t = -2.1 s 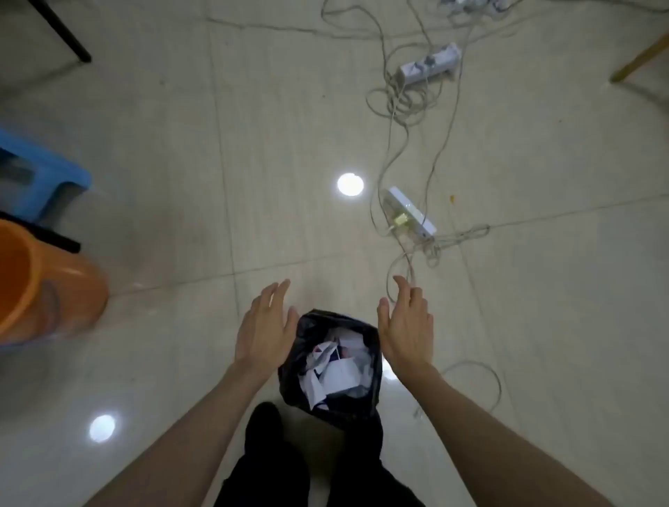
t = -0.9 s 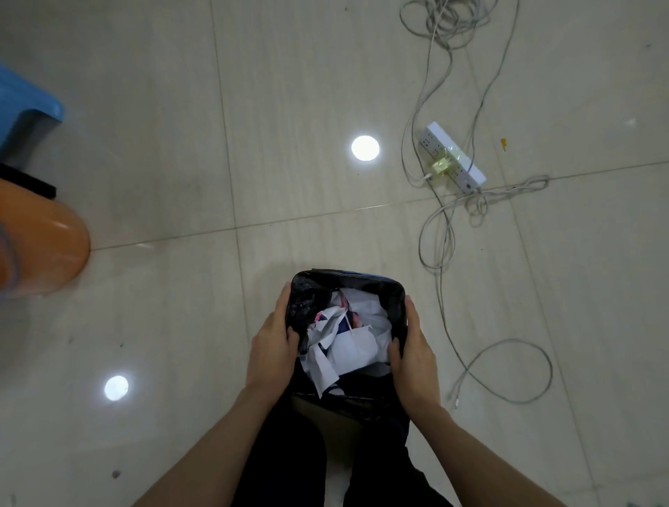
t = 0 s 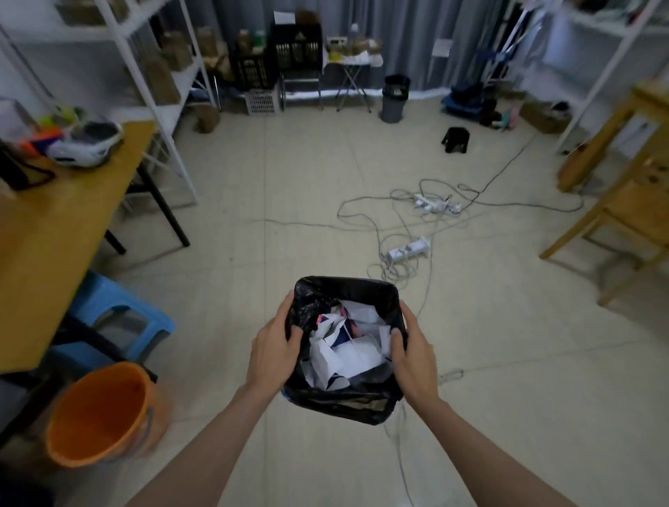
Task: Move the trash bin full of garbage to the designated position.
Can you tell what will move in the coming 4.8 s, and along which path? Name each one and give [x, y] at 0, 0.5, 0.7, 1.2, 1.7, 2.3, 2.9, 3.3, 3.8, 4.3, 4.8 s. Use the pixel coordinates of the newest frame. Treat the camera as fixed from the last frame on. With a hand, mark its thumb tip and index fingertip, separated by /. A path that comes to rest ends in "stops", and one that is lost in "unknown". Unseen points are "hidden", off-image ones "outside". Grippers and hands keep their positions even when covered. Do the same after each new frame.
square black trash bin: [344, 349] [374, 276] [374, 253] [300, 127] [224, 38] [272, 4] outside outside outside outside outside
black drawstring garbage bag with paper waste: [344, 345] [374, 268] [373, 235] [299, 107] [224, 26] outside outside outside outside outside outside
left hand: [293, 325]/[291, 289] [288, 231]/[290, 194] [279, 199]/[279, 162] [218, 99]/[215, 71] [186, 31]/[186, 12] [245, 1]/outside outside outside outside outside outside
right hand: [398, 329]/[400, 301] [443, 235]/[441, 202] [445, 201]/[441, 171] [376, 92]/[372, 66] [298, 34]/[299, 19] [317, 6]/outside outside outside outside outside outside

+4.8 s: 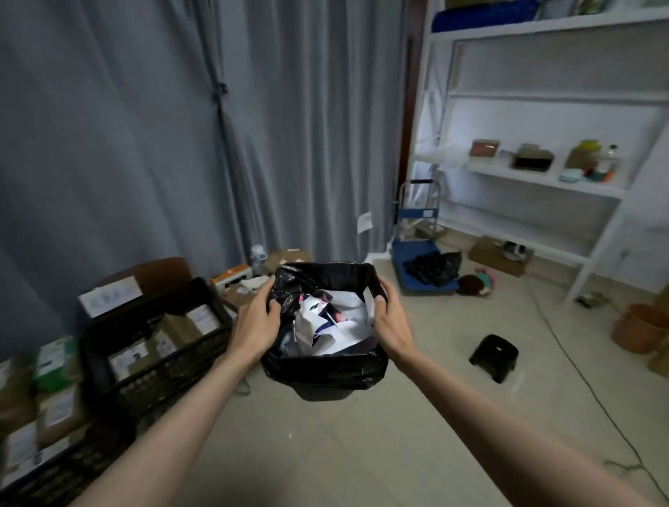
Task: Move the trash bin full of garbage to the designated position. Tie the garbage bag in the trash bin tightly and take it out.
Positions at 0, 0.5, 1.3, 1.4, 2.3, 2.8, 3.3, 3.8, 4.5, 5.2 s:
square black trash bin: [325, 333] [425, 280] [462, 220] [463, 214] [438, 194] [432, 229] [423, 280] [414, 297] [412, 294] [424, 298]
black drawstring garbage bag with paper waste: [326, 323] [427, 271] [463, 210] [464, 205] [438, 192] [433, 224] [424, 274] [415, 294] [411, 295] [423, 298]
left hand: [273, 299]/[274, 273] [397, 247]/[402, 235] [444, 198]/[446, 192] [444, 194]/[446, 188] [423, 191]/[417, 188] [421, 227]/[412, 222] [414, 280]/[405, 275] [407, 300]/[397, 294] [400, 298]/[393, 292] [412, 300]/[407, 297]
right hand: [380, 297]/[377, 275] [472, 264]/[474, 253] [493, 202]/[494, 197] [491, 195]/[492, 192] [448, 182]/[444, 180] [436, 216]/[429, 215] [426, 264]/[421, 265] [419, 284]/[413, 282] [415, 283]/[409, 280] [425, 287]/[420, 283]

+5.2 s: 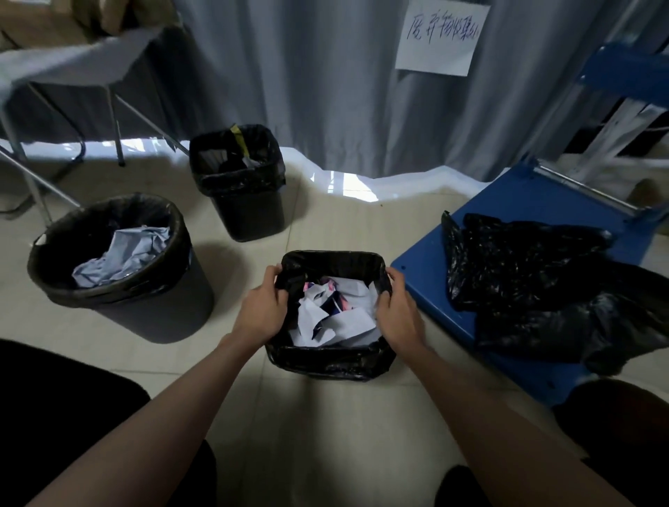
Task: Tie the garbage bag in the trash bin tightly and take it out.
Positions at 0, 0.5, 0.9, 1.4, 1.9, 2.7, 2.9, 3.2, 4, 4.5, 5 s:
square black trash bin: [331, 315] [333, 318] [335, 339] stops
black drawstring garbage bag with paper waste: [332, 313] [334, 314] [334, 319] [337, 329] [343, 339] [342, 335] [341, 337] [341, 335] [337, 314] [328, 300] [325, 301]
left hand: [279, 289]/[281, 268] [283, 261]/[279, 257] [285, 260]/[294, 262] [283, 273]/[289, 281] [289, 272]/[291, 285] [280, 272]/[273, 267] [290, 289]/[269, 274] [284, 301]/[274, 294] [266, 331]/[268, 326] [267, 280]/[250, 258] [351, 359]/[341, 348]
right hand: [385, 291]/[388, 268] [397, 264]/[389, 278] [385, 261]/[381, 274] [378, 256]/[379, 262] [383, 268]/[389, 269] [387, 264]/[388, 262] [375, 280]/[393, 284] [382, 306]/[393, 303] [407, 338]/[407, 330] [399, 297]/[405, 293] [407, 298]/[406, 290]

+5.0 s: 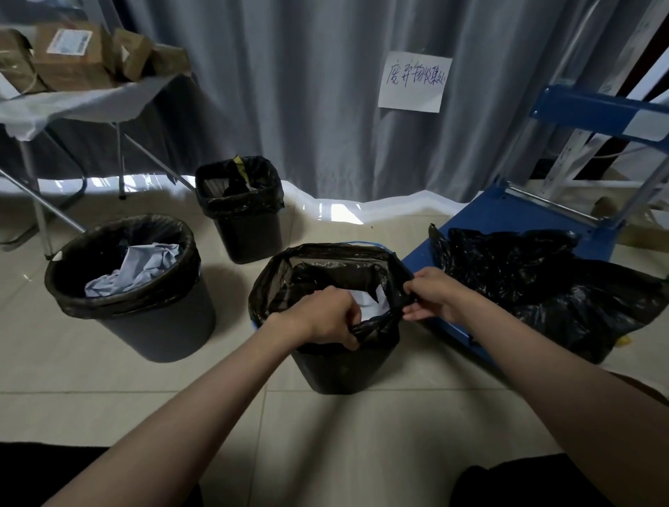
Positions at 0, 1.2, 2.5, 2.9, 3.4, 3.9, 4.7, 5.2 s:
black drawstring garbage bag with paper waste: [332, 297] [350, 306] [336, 296] [338, 300] [336, 300] [337, 304] [339, 300] [341, 295]
left hand: [360, 346]/[351, 334] [377, 245]/[374, 241] [393, 200]/[391, 205] [341, 247]/[337, 244] [322, 266]/[321, 246] [315, 280]/[313, 273] [335, 290]/[319, 292] [326, 265]/[326, 261]
right hand: [406, 293]/[405, 287] [398, 263]/[394, 267] [354, 230]/[353, 228] [368, 225]/[368, 231] [370, 234]/[388, 220] [322, 306]/[325, 305] [333, 304]/[337, 301] [331, 278]/[342, 282]

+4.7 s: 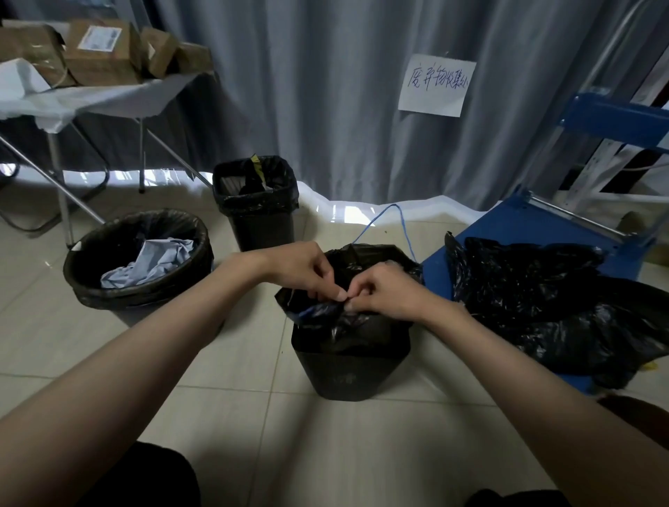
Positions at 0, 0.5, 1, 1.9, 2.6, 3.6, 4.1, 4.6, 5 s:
left hand: [346, 296]/[330, 297] [338, 269]/[339, 266] [349, 221]/[346, 221] [334, 287]/[324, 279] [367, 267]/[355, 274] [359, 261]/[354, 266] [342, 227]/[338, 233] [382, 210]/[370, 219] [373, 194]/[368, 199]
right hand: [344, 309]/[348, 307] [342, 283]/[354, 288] [346, 312]/[353, 301] [404, 202]/[403, 210] [384, 198]/[388, 197] [401, 253]/[404, 265] [410, 203]/[409, 204] [382, 209]/[400, 215] [372, 220]/[369, 222]

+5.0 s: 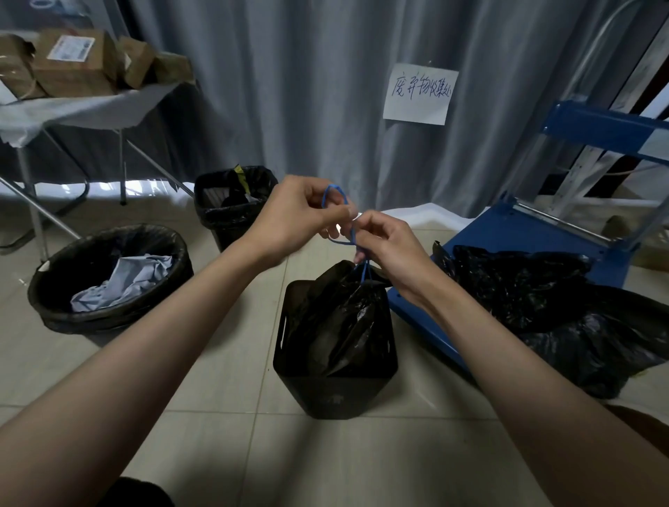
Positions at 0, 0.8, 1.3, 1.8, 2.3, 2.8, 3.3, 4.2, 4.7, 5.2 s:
left hand: [353, 210]/[349, 215] [345, 201]/[338, 205] [355, 208]/[351, 203] [348, 230]/[347, 226] [345, 199]/[312, 210] [373, 195]/[357, 194] [367, 224]/[359, 196] [380, 253]/[373, 249] [374, 252]/[358, 258] [386, 259]/[382, 256]
right hand: [354, 236]/[350, 238] [386, 221]/[384, 224] [364, 218]/[348, 233] [370, 211]/[355, 218] [407, 201]/[394, 214] [365, 218]/[343, 230] [355, 220]/[337, 241] [372, 235]/[362, 241] [382, 229]/[369, 240] [382, 244]/[380, 255]

